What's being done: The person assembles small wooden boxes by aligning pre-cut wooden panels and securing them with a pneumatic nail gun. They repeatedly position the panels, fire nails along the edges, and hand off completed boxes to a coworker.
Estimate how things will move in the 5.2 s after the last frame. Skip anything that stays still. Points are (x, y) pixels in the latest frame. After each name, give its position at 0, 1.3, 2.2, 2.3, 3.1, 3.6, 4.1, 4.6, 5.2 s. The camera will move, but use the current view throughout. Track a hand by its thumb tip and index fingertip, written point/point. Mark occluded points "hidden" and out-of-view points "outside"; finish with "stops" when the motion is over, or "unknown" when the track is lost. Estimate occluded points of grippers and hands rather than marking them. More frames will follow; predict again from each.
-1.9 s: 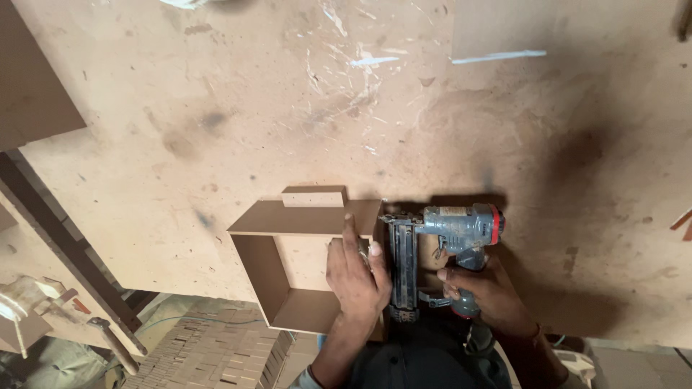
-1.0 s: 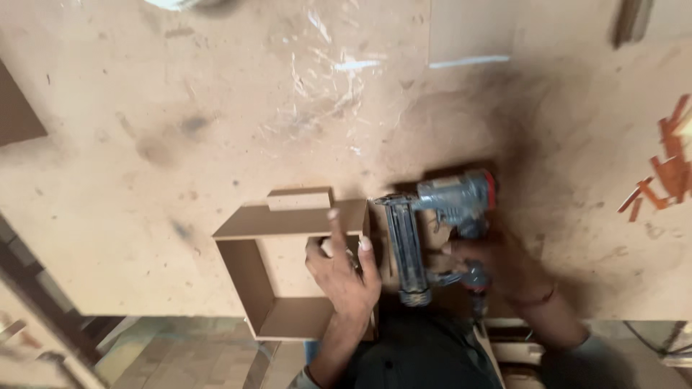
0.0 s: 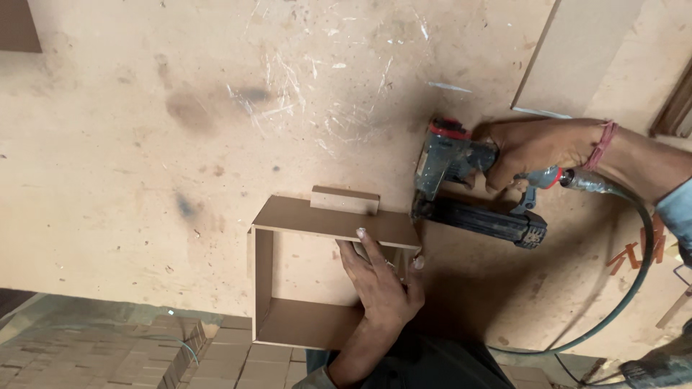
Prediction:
grey and red pneumatic nail gun: (460, 176) (488, 207) (376, 126) (340, 124) (302, 126) (307, 131) (307, 138) (238, 146) (201, 191)
open square wooden box frame: (330, 272) (288, 287) (268, 242) (271, 234) (290, 220) (284, 219) (268, 215) (238, 274) (238, 274)
left hand: (415, 258)/(358, 231) (236, 202)/(233, 180) (240, 188)/(250, 176) (238, 189)/(246, 179) (249, 192)/(252, 185) (250, 195)/(215, 174) (213, 200)/(204, 171) (196, 202)/(178, 173) (188, 179)/(179, 148)
right hand: (487, 194)/(477, 187) (506, 238)/(506, 207) (395, 156)/(403, 142) (353, 144)/(361, 128) (310, 140)/(311, 134) (322, 148)/(321, 142) (322, 157)/(326, 147) (230, 177)/(269, 139) (148, 221)/(201, 194)

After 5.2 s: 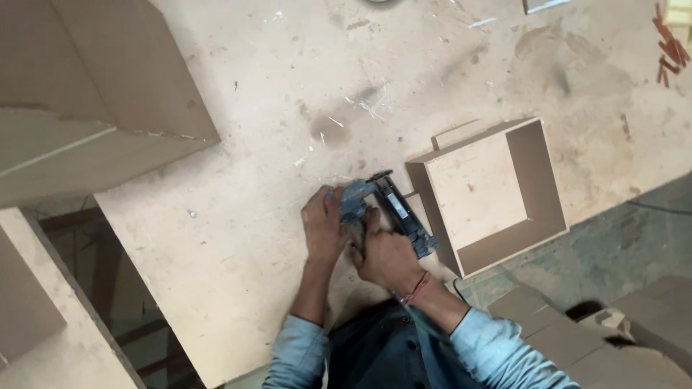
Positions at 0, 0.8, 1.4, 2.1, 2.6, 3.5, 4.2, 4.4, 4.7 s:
grey and red pneumatic nail gun: (373, 207) (379, 208) (378, 203) (380, 202) (380, 201) (516, 325) (482, 260) (479, 245) (483, 240)
open square wooden box frame: (489, 197) (489, 197) (489, 197) (489, 197) (489, 197) (495, 195) (554, 164) (544, 156) (545, 152)
left hand: (345, 220)/(341, 187) (345, 209)/(347, 183) (341, 206)/(344, 181) (337, 206)/(347, 180) (341, 211)/(345, 179) (405, 257)/(431, 234) (491, 211)/(530, 210) (493, 199)/(528, 201) (498, 197)/(531, 198)
right hand: (354, 250)/(379, 205) (356, 251)/(387, 208) (358, 253)/(387, 208) (359, 255)/(393, 202) (360, 253)/(390, 206) (504, 347)/(527, 329) (477, 271)/(472, 260) (473, 256)/(469, 244) (477, 251)/(472, 239)

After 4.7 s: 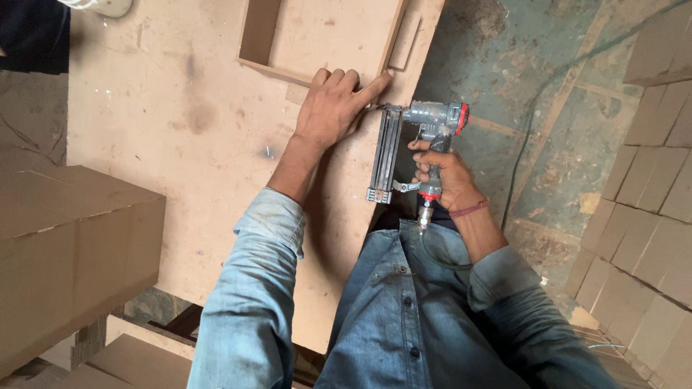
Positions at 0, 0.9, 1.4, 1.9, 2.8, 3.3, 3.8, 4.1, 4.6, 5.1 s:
grey and red pneumatic nail gun: (421, 138) (420, 134) (424, 136) (429, 145) (369, 192) (367, 193) (366, 194) (365, 193) (438, 187) outside
open square wooden box frame: (324, 32) (326, 28) (334, 26) (333, 34) (360, 80) stops
left hand: (366, 100)/(389, 70) (373, 102)/(390, 66) (371, 82)/(390, 71) (355, 85)/(369, 75) (352, 189)/(340, 182) (346, 191)/(335, 185) (345, 193)/(333, 186) (344, 193)/(332, 186) (383, 179)/(368, 155) (406, 176)/(378, 169)
right hand: (419, 157)/(411, 146) (419, 158)/(413, 146) (422, 163)/(414, 147) (439, 169)/(426, 155) (355, 234)/(373, 200) (355, 241)/(375, 199) (357, 244)/(376, 200) (356, 245)/(375, 201) (448, 215)/(472, 163) outside

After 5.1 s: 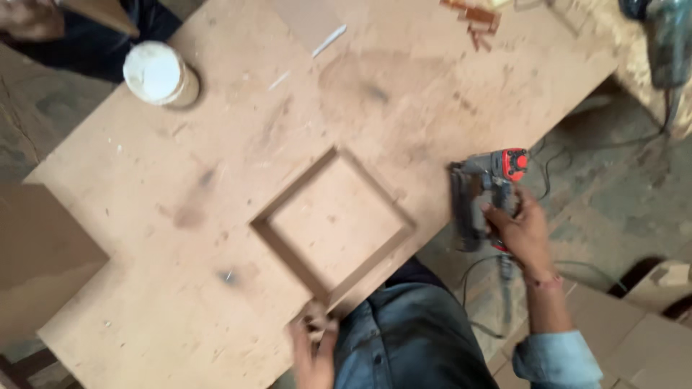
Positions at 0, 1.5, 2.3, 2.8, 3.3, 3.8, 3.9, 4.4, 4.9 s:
grey and red pneumatic nail gun: (487, 192) (481, 99) (471, 101) (468, 98) (466, 96) (470, 94) (474, 95) (423, 113) (423, 113)
open square wooden box frame: (333, 225) (333, 225) (333, 225) (333, 225) (333, 225) (333, 225) (333, 225) (332, 241) (302, 254)
orange strip of nails: hidden (487, 19) (457, 85) (449, 84) (446, 82) hidden hidden hidden hidden
left hand: (333, 315)/(313, 299) (454, 183)/(445, 181) (457, 181)/(449, 180) (459, 175)/(446, 178) (454, 157)/(433, 147) (443, 129)/(421, 111) (444, 127)/(425, 111) (328, 248)/(278, 249) outside
right hand: (484, 205)/(494, 190) (488, 27)/(486, 22) (460, 89)/(459, 88) (465, 97)/(456, 89) (473, 108)/(449, 91) (476, 111)/(465, 59) (478, 109)/(481, 56) (391, 195)/(396, 183) (348, 239)/(322, 203)

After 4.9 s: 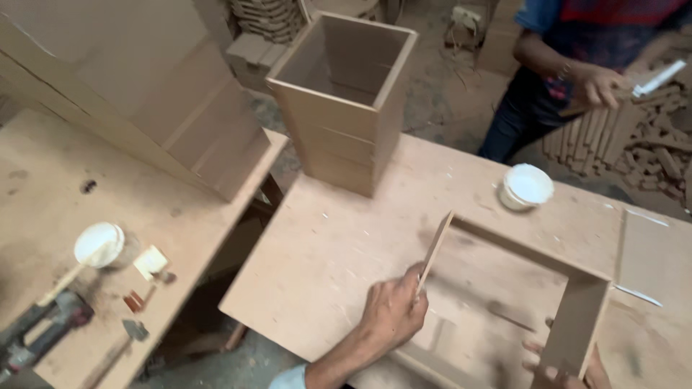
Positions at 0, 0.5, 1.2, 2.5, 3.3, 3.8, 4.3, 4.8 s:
open square wooden box frame: (503, 313) (376, 45) (375, 16) hidden hidden hidden hidden hidden
rectangular wooden panel: hidden hidden hidden outside outside outside (612, 269) (459, 284)
left hand: (417, 292)/(419, 259) (312, 107)/(289, 32) (305, 55)/outside unknown
right hand: (579, 364)/(585, 328) (419, 35)/(418, 45) (417, 12)/(410, 15) (680, 221)/outside outside outside (606, 301)/(607, 281) (552, 351)/(557, 356)

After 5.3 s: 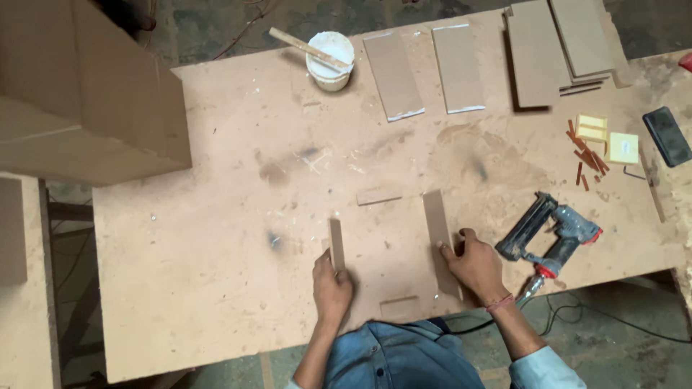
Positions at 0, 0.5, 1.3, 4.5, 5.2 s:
small stack of wooden panels: (582, 38) (582, 38) (574, 15) (530, 45) (530, 45)
left hand: (340, 273)/(330, 250) (338, 266)/(327, 258) (341, 264)/(334, 259) (336, 260)/(327, 255) (333, 275)/(325, 271)
right hand: (443, 243)/(463, 231) (443, 66)/(482, 49) (561, 43)/(606, 25) (555, 41)/(566, 26) (425, 99)/(469, 72)

